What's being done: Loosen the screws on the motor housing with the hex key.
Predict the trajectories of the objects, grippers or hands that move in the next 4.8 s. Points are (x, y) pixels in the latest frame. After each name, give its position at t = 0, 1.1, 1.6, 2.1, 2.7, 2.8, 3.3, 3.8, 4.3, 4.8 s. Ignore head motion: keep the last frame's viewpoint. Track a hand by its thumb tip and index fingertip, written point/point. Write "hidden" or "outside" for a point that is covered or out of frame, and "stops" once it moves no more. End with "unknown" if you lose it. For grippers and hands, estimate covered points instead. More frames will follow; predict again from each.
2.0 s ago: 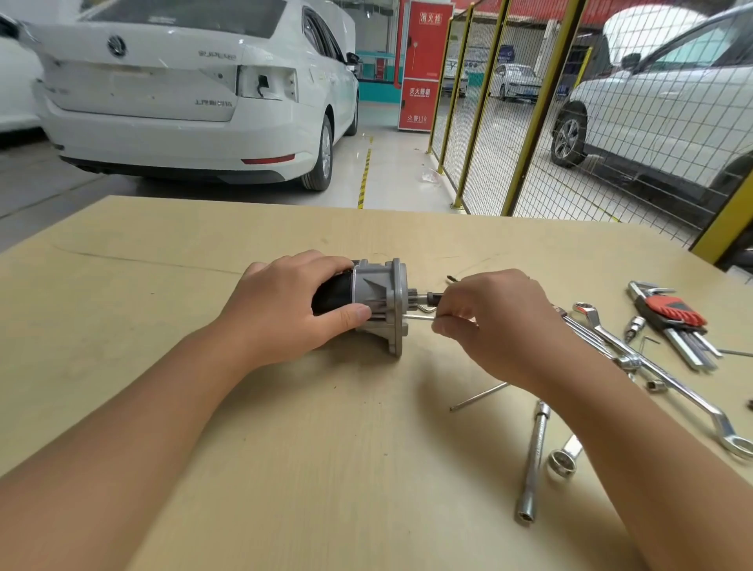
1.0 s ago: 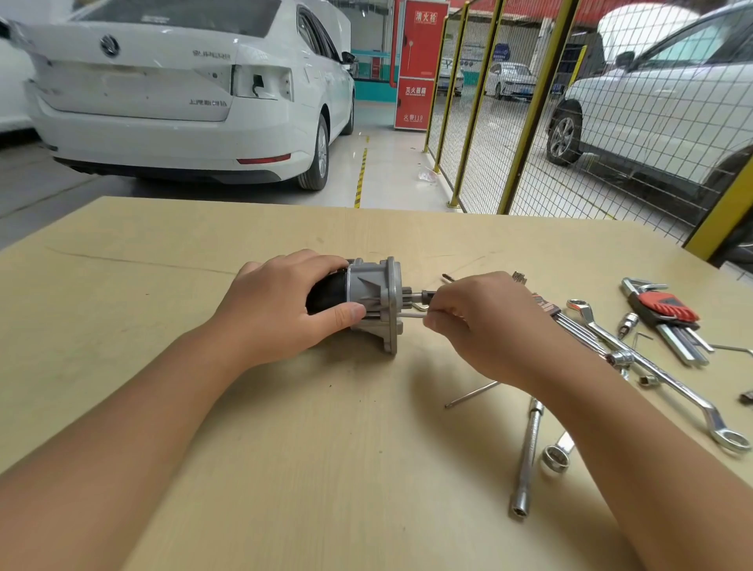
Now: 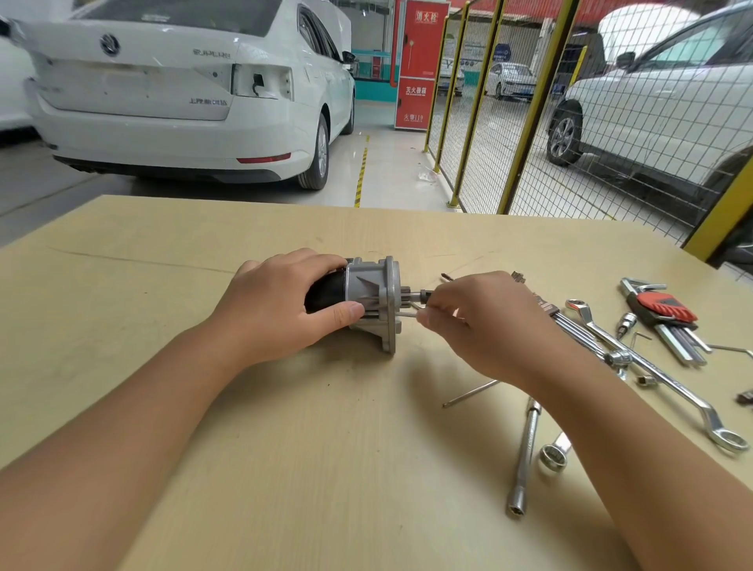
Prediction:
silver L-shaped hex key: (413, 314) (415, 317) (421, 295) (415, 298) (422, 288) (421, 287) (417, 298) (418, 300) (422, 300) (416, 301)
left hand: (358, 300)/(350, 262) (359, 301)/(351, 263) (360, 301)/(350, 263) (363, 304)/(349, 263) (370, 312)/(352, 263) (366, 303)/(350, 264) (375, 310)/(349, 263) (365, 301)/(351, 265) stops
right hand: (421, 308)/(444, 327) (426, 313)/(431, 326) (426, 306)/(433, 306) (418, 303)/(417, 313) (413, 291)/(427, 313) (409, 293)/(418, 312) (400, 303)/(404, 318) (401, 313)/(407, 317) (401, 310)/(408, 319) (401, 305)/(407, 318)

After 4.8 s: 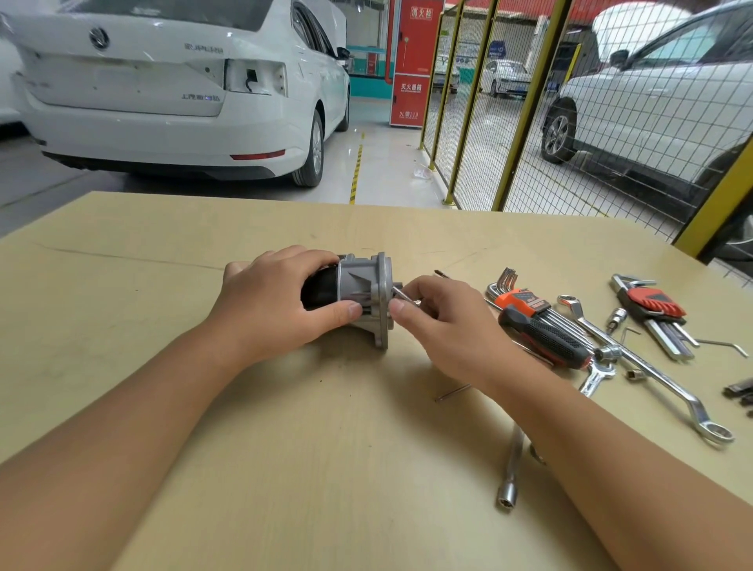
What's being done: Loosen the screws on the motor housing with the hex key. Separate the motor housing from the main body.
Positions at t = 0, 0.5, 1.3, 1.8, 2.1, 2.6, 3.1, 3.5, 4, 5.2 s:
black and silver starter motor: (341, 294) (342, 294) (342, 291) (341, 290) (341, 290) (342, 291) (341, 291) (341, 292) (329, 295) (274, 270)
silver L-shaped hex key: (408, 297) (408, 297) (411, 295) (414, 298) (412, 297) (420, 299) (435, 301) (440, 334) (442, 285) (414, 333)
long metal screw: hidden hidden hidden hidden hidden (396, 310) (407, 314) (414, 356) (418, 373) (423, 372)
left hand: (358, 300)/(344, 260) (360, 300)/(344, 261) (360, 300)/(345, 259) (360, 300)/(343, 259) (359, 302)/(342, 259) (359, 300)/(342, 260) (360, 301)/(343, 259) (349, 345)/(343, 257) (325, 333)/(320, 285) (257, 300)/(264, 268)
right hand: (393, 301)/(400, 314) (394, 302)/(411, 325) (395, 302)/(411, 325) (391, 306)/(405, 321) (392, 303)/(408, 321) (389, 311)/(405, 315) (422, 313)/(431, 321) (424, 354)/(437, 353) (426, 294)/(448, 308) (395, 357)/(414, 352)

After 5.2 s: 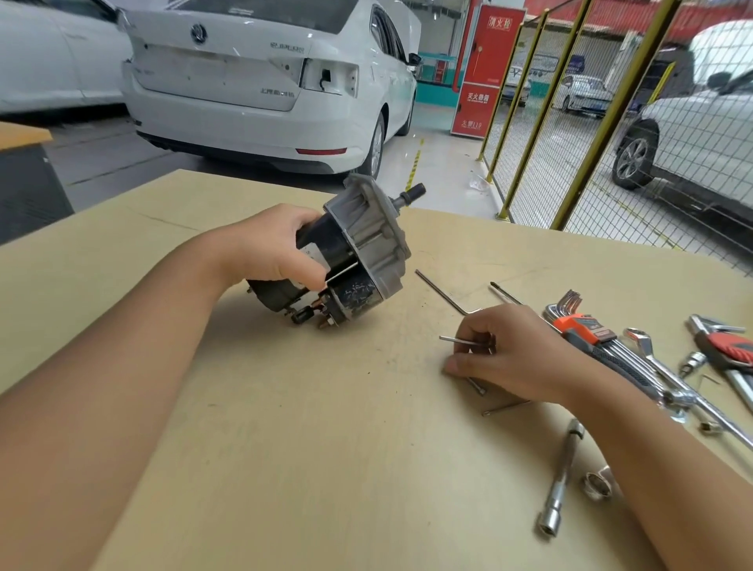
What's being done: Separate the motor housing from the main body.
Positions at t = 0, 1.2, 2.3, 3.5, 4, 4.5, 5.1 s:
black and silver starter motor: (338, 259) (359, 317) (365, 327) (368, 327) (360, 315) (355, 310) (352, 308)
silver L-shaped hex key: (467, 341) (445, 311) (438, 316) hidden (478, 310) (465, 300) (461, 298)
long metal screw: (473, 383) (384, 374) stops
left hand: (319, 286)/(328, 257) (396, 296)/(398, 268) (407, 299)/(407, 275) (455, 315)/(453, 317) (440, 296)/(437, 299) (421, 258)/(438, 247) (383, 248)/(353, 283)
right hand: (444, 363)/(465, 361) (452, 314)/(457, 334) (442, 317)/(457, 344) (451, 309)/(465, 322) (491, 287)/(515, 361) (475, 299)/(492, 333) (482, 290)/(492, 313)

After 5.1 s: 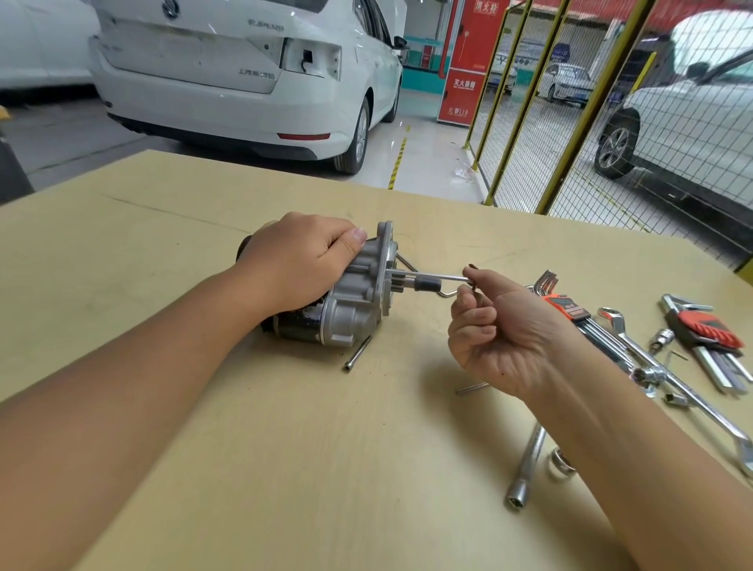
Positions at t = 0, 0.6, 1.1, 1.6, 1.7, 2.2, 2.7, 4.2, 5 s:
silver L-shaped hex key: (437, 277) (435, 278) (443, 275) (439, 277) (442, 281) (437, 282) (446, 290) (425, 283) (423, 281)
left hand: (357, 227)/(327, 263) (357, 228)/(337, 264) (366, 256)/(363, 250) (360, 269)/(357, 265) (359, 270)/(357, 266) (358, 270)/(357, 269) (359, 271)/(355, 269) (358, 272)/(352, 270) (373, 253)/(377, 236)
right hand: (457, 269)/(467, 291) (464, 272)/(466, 300) (479, 238)/(446, 272) (468, 295)/(459, 305) (454, 316)/(454, 308) (459, 274)/(455, 301) (476, 248)/(458, 281) (446, 287)/(442, 302) (438, 284)/(433, 288)

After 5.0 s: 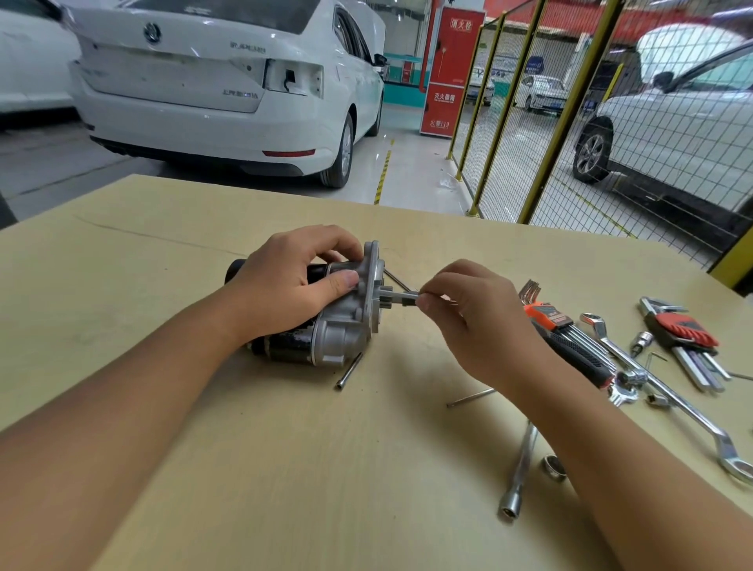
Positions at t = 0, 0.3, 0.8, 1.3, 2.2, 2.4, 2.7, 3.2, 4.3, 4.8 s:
silver L-shaped hex key: (409, 295) (410, 294) (416, 293) (406, 296) (422, 298) (422, 297) (421, 298) (427, 294) (423, 298) (423, 300)
right hand: (423, 297)/(419, 302) (422, 297)/(426, 300) (421, 301)/(430, 300) (419, 293)/(428, 315) (448, 309)/(437, 310) (442, 299)/(435, 310) (441, 293)/(437, 309) (465, 259)/(447, 288) (435, 286)/(421, 317) (440, 290)/(438, 311)

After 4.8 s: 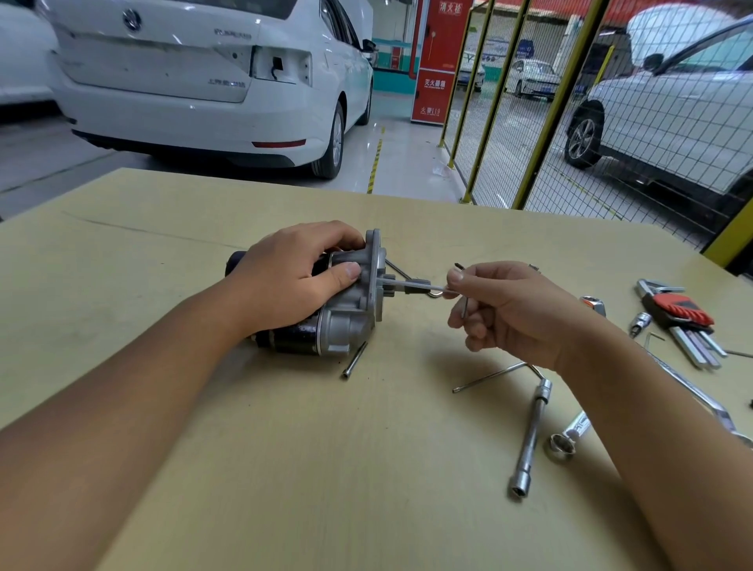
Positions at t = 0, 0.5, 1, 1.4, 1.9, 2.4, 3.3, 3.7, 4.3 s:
right hand: (445, 277)/(443, 298) (440, 282)/(450, 311) (449, 258)/(449, 268) (465, 251)/(448, 280) (447, 282)/(437, 302) (454, 301)/(464, 292) (457, 253)/(456, 254) (463, 267)/(446, 277) (451, 279)/(449, 274)

